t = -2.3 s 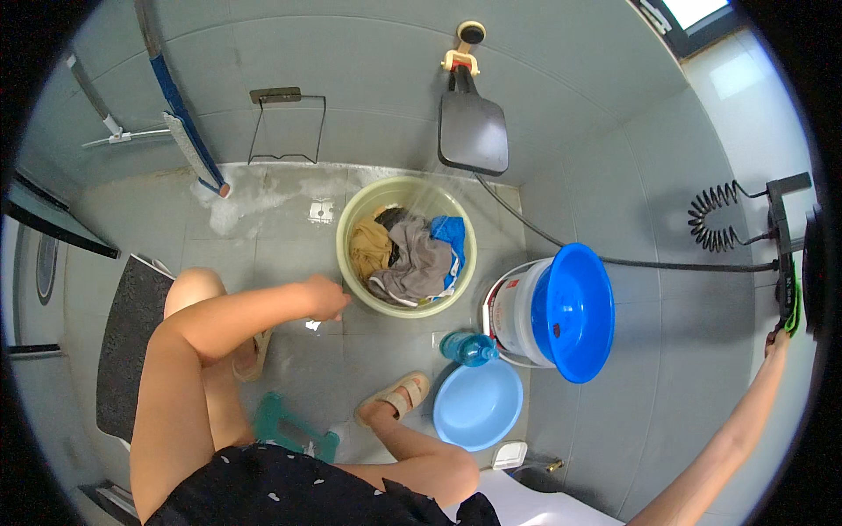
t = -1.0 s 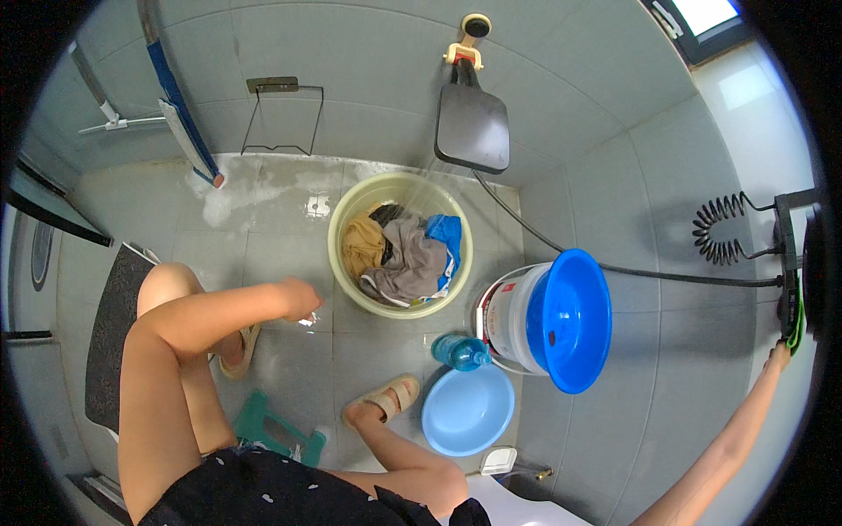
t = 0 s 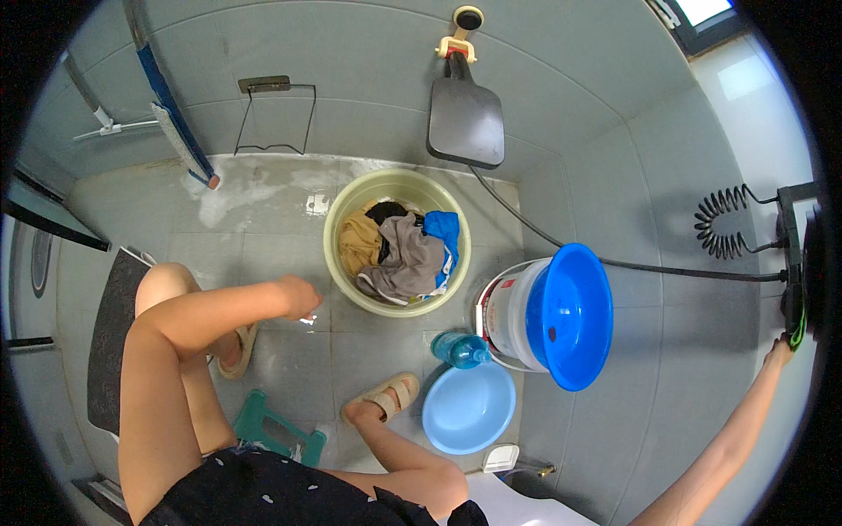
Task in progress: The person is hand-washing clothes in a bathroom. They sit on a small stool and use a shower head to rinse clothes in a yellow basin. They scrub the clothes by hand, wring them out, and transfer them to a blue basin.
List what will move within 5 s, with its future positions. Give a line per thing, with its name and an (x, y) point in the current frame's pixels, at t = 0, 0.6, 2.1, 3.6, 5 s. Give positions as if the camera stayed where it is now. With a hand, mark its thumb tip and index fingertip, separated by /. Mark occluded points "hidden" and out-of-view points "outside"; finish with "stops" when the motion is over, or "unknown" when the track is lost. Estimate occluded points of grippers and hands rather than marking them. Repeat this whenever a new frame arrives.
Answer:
left hand: (308, 320)/(310, 303) (309, 319)/(309, 304) (324, 335)/(327, 318) (331, 325)/(339, 301) (326, 322)/(337, 298)

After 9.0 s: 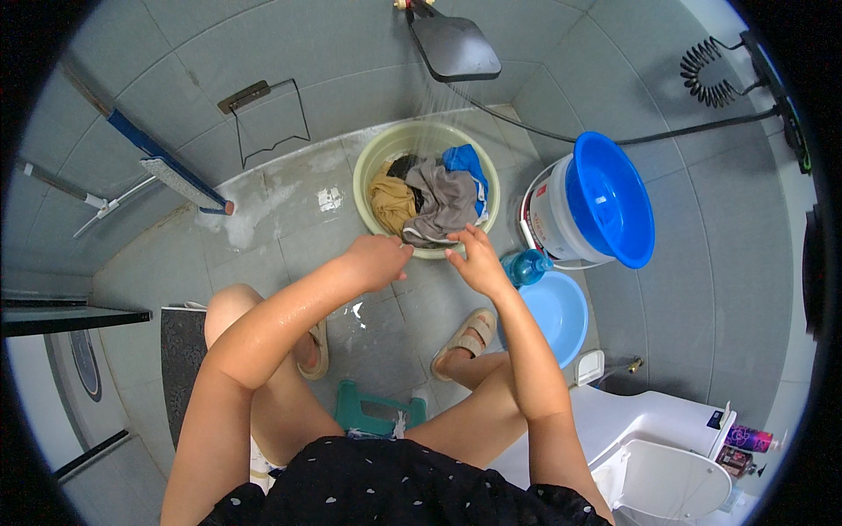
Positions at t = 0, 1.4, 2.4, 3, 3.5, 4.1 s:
yellow plastic basin: (426, 189) (426, 189) (426, 189) (426, 206) stops
left hand: (399, 277)/(403, 252) (395, 275)/(401, 246) (402, 258)/(404, 227) (392, 265)/(398, 234) (408, 273)/(412, 243) (397, 272)/(402, 240)

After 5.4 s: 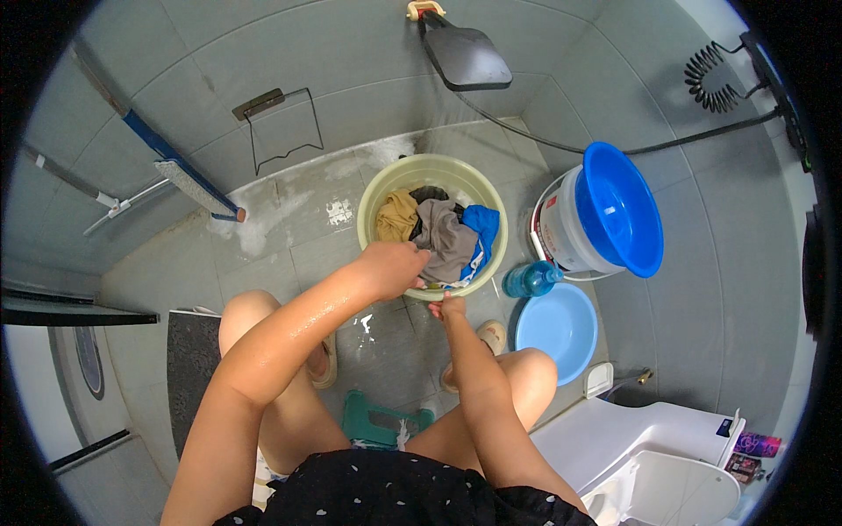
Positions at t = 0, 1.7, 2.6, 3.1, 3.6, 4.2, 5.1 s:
right hand: (446, 289)/(437, 296) (446, 289)/(436, 296) (446, 289)/(437, 295) (446, 289)/(436, 295) (445, 288)/(437, 294) (463, 282)/(461, 280) (397, 254)/(406, 222)

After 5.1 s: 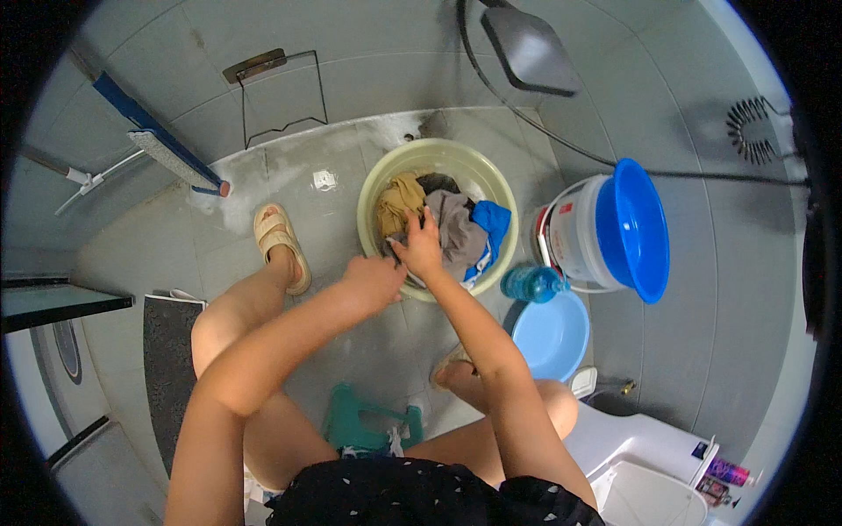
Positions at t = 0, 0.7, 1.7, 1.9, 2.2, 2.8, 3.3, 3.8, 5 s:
tan garment: (400, 204) (393, 208) (445, 204) (449, 207) (443, 205) (449, 219) (444, 228) (462, 233) (441, 236)
black garment: (438, 184) (438, 184) (438, 184) (438, 184) (438, 184) (438, 184) (438, 184) (414, 207) (415, 180)
left hand: (392, 298)/(391, 274) (388, 302)/(393, 263) (412, 306)/(418, 267) (413, 306)/(418, 269) (415, 309)/(420, 272) (412, 317)/(417, 283) (418, 316)/(424, 279) (422, 306)/(429, 270) (415, 315)/(421, 277)
right hand: (397, 246)/(410, 211) (407, 234)/(401, 223) (421, 236)/(428, 206) (406, 232)/(397, 210) (429, 230)/(426, 207) (450, 273)/(452, 255) (444, 187)/(461, 172) (428, 221)/(426, 205) (463, 186)/(467, 181)

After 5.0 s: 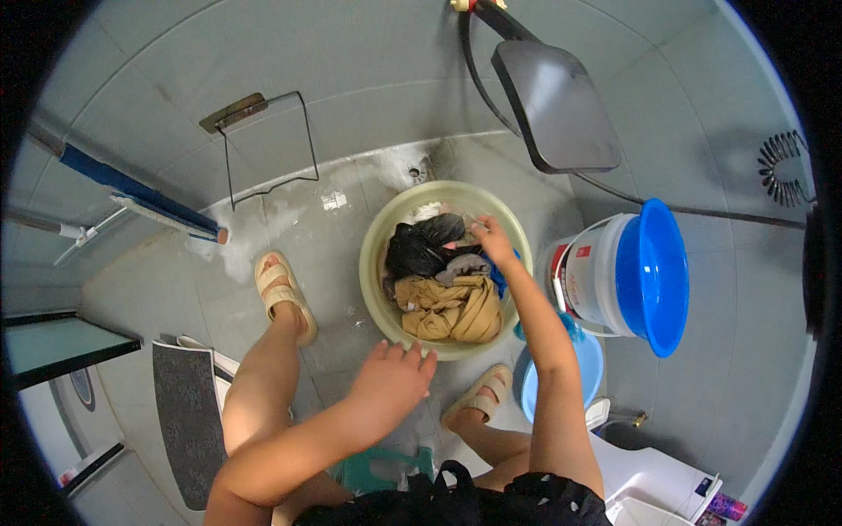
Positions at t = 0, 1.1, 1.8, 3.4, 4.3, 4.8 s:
blue garment with white stripes: (497, 276) (497, 276) (497, 276) (497, 276) (497, 276) (463, 252)
white garment: (428, 213) (447, 253) (433, 238) (420, 239) stops
olive patterned garment: hidden hidden (438, 292) (438, 292) (447, 322) (442, 313)
left hand: (423, 393)/(429, 353) (429, 367)/(433, 329) (412, 384)/(415, 340) (406, 391)/(409, 346) (409, 391)/(413, 348) (418, 388)/(422, 346)
right hand: (474, 229)/(479, 221) (431, 310)/(440, 308) (414, 222)/(424, 218) (464, 225)/(465, 230) (429, 300)/(442, 299) (457, 236)/(458, 240)

